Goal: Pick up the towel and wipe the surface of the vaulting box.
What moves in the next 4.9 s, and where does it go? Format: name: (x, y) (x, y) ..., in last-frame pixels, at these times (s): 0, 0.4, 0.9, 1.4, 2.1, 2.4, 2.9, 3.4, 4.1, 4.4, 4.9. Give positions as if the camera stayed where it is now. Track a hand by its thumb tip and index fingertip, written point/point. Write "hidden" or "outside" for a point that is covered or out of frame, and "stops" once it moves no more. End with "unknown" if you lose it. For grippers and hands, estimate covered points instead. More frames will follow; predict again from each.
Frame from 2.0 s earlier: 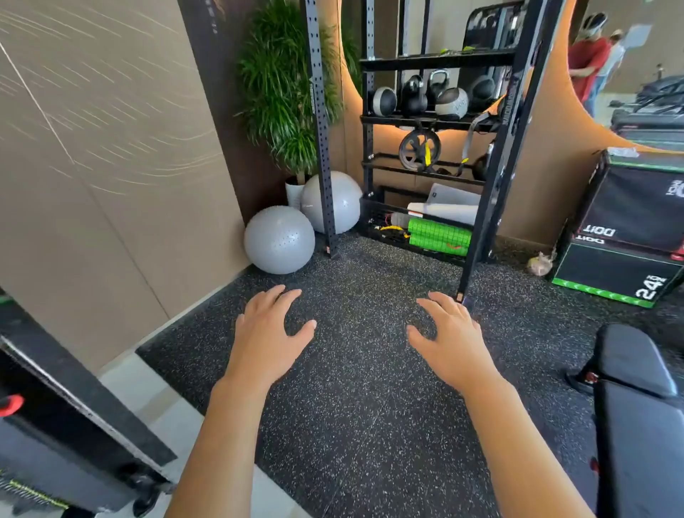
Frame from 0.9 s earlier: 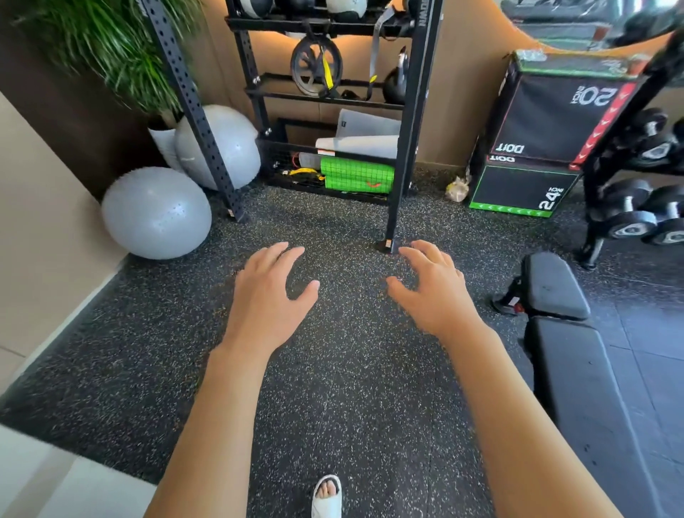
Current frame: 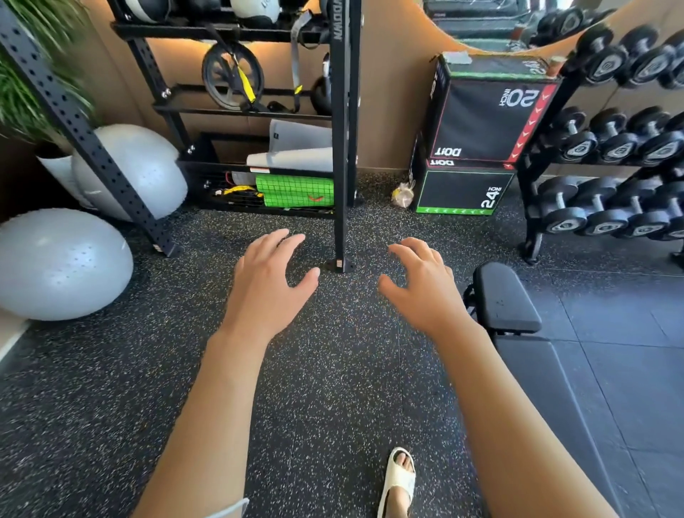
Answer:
left hand: (314, 266)/(300, 232) (396, 204)/(382, 176) (413, 162)/(403, 142) (395, 104)/(389, 90) (437, 75)/(432, 63) (459, 63)/(454, 53) (467, 52)/(463, 43) (465, 34)/(462, 27) (484, 31)/(479, 25) (487, 31)/(482, 25) (474, 33)/(469, 29)
right hand: (381, 273)/(392, 243) (451, 219)/(456, 197) (462, 176)/(469, 161) (434, 124)/(446, 111) (471, 92)/(481, 81) (489, 80)/(496, 71) (492, 72)/(499, 64) (482, 51)/(489, 45) (499, 43)/(502, 40) (499, 46)/(500, 43) (482, 45)/(483, 43)

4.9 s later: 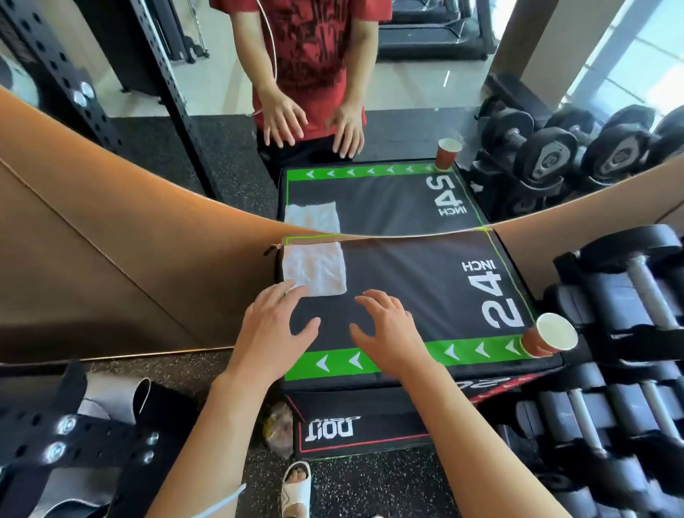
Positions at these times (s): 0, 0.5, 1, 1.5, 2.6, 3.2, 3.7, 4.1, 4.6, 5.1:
small white towel: (315, 268) (315, 268) (319, 272) (373, 320) (360, 340) (366, 328) (382, 335) (413, 340) (486, 350) (538, 407)
left hand: (315, 316)/(305, 286) (289, 297)/(288, 272) (300, 305)/(303, 280) (343, 350)/(355, 337) (338, 361)/(335, 333) (339, 363)/(337, 331) (345, 361)/(346, 333) (376, 355)/(378, 327) (456, 361)/(463, 329) (486, 389)/(507, 360)
right hand: (352, 324)/(358, 297) (312, 288)/(315, 271) (322, 291)/(322, 287) (367, 349)/(370, 341) (359, 346)/(371, 337) (360, 342)/(367, 326) (382, 334)/(392, 336) (413, 341)/(425, 344) (493, 355)/(502, 359) (542, 412)/(550, 419)

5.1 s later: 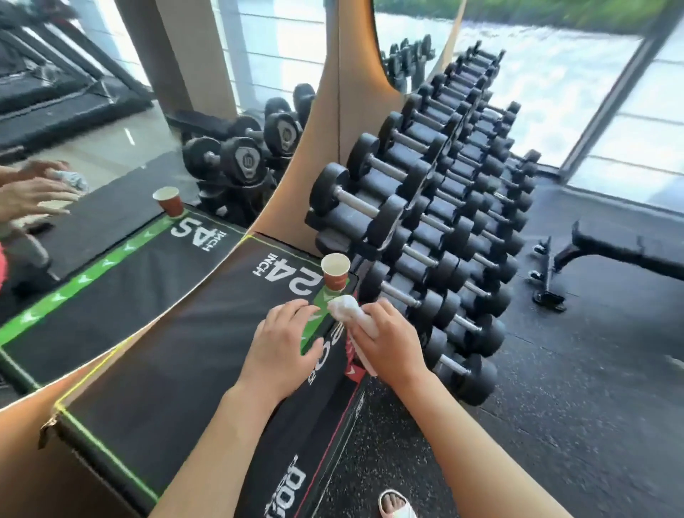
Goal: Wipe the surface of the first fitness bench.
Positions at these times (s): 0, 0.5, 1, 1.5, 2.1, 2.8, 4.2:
small white towel: (352, 317) (491, 414) outside outside outside outside outside
left hand: (318, 340)/(314, 309) (433, 420)/(435, 375) outside outside outside outside outside
right hand: (351, 319)/(360, 318) (493, 419)/(502, 419) outside outside outside outside outside

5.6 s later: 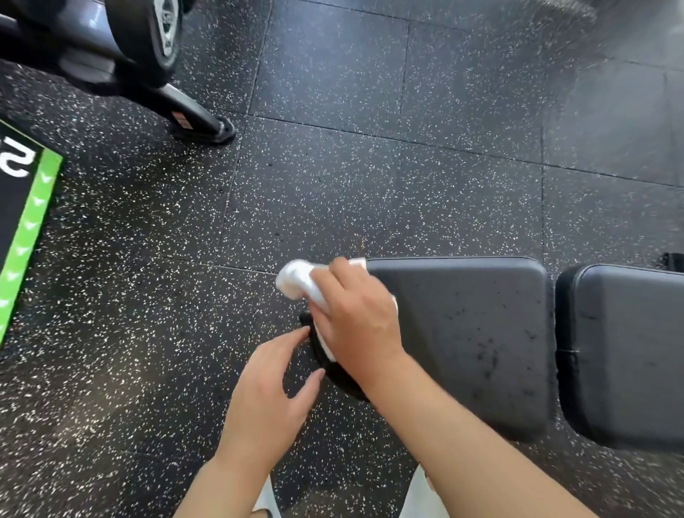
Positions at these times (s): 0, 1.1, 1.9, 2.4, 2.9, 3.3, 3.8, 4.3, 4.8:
small white towel: (308, 285) (417, 315) (411, 254) (462, 253) (506, 257) (395, 301) (439, 293) (495, 348) (444, 371)
left hand: (320, 374)/(308, 330) (362, 298)/(356, 266) (363, 302)/(358, 266) (367, 302)/(360, 267) (363, 301)/(357, 264) (360, 299)/(354, 267) (362, 299)/(358, 264) (359, 299)/(356, 263) (355, 299)/(355, 263)
right hand: (319, 292)/(323, 291) (423, 317)/(426, 305) (418, 262)/(422, 257) (471, 260)/(473, 259) (515, 262)/(520, 255) (395, 307)/(400, 295) (447, 303)/(450, 292) (503, 352)/(498, 334) (450, 380)/(446, 358)

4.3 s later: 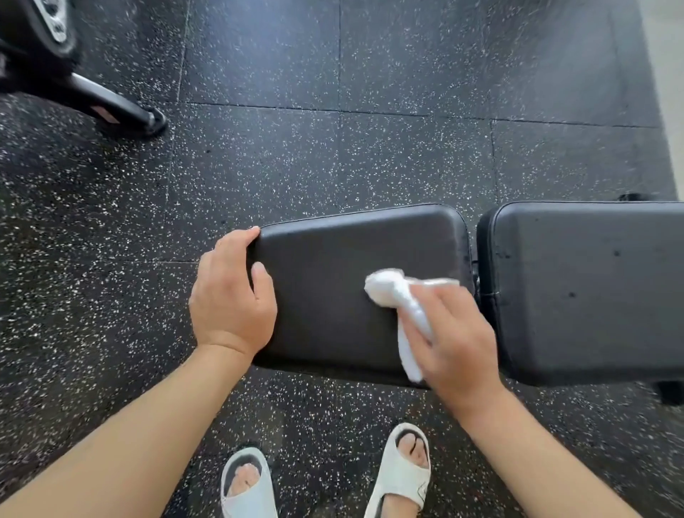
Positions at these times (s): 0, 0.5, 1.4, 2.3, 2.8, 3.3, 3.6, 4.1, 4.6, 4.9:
small white towel: (404, 299) (346, 328) (413, 258) (340, 322) (453, 313) (444, 240) (445, 292) (435, 213) (435, 209) (400, 191)
left hand: (256, 265)/(253, 229) (252, 266)/(253, 230) (254, 265)/(253, 230) (287, 279)/(301, 243) (396, 259)/(401, 224) (395, 262)/(394, 227) (392, 262)/(392, 227) (389, 265)/(393, 226) (390, 266)/(396, 228) (370, 270)/(384, 234)
right hand: (411, 301)/(406, 284) (356, 336)/(344, 313) (420, 268)/(422, 252) (359, 333)/(353, 323) (456, 322)/(463, 303) (454, 250)/(450, 232) (449, 298)/(450, 279) (447, 222)/(445, 208) (441, 218)/(444, 201) (405, 191)/(412, 197)

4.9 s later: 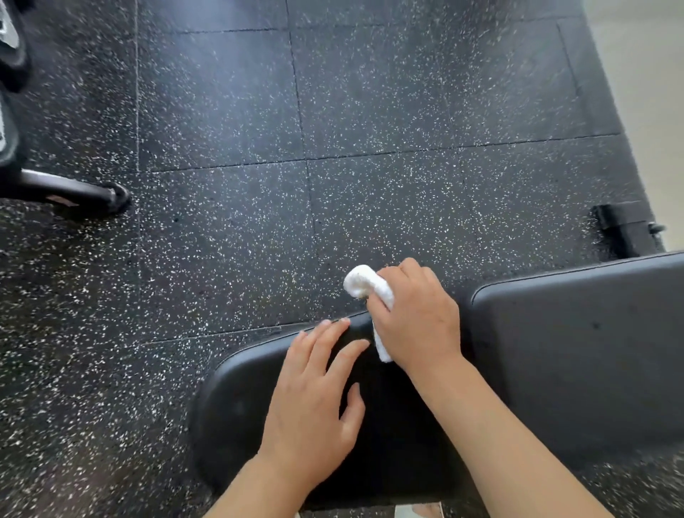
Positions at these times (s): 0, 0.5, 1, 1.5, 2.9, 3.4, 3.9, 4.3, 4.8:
small white towel: (372, 290) (191, 351) (399, 291) (267, 321) (166, 425) (191, 434) (184, 458) (287, 319) (349, 402)
left hand: (351, 388)/(361, 344) (221, 440)/(236, 419) (340, 415)/(326, 365) (347, 387)/(325, 372) (255, 504)/(256, 467) outside outside/(165, 498) (188, 468)/(195, 439) (268, 411)/(286, 382)
right hand: (377, 291)/(385, 294) (190, 350)/(208, 345) (392, 286)/(402, 294) (273, 318)/(286, 318) (169, 425)/(184, 409) (178, 500)/(190, 496) (189, 472)/(187, 455) (297, 325)/(295, 310) (363, 422)/(355, 401)

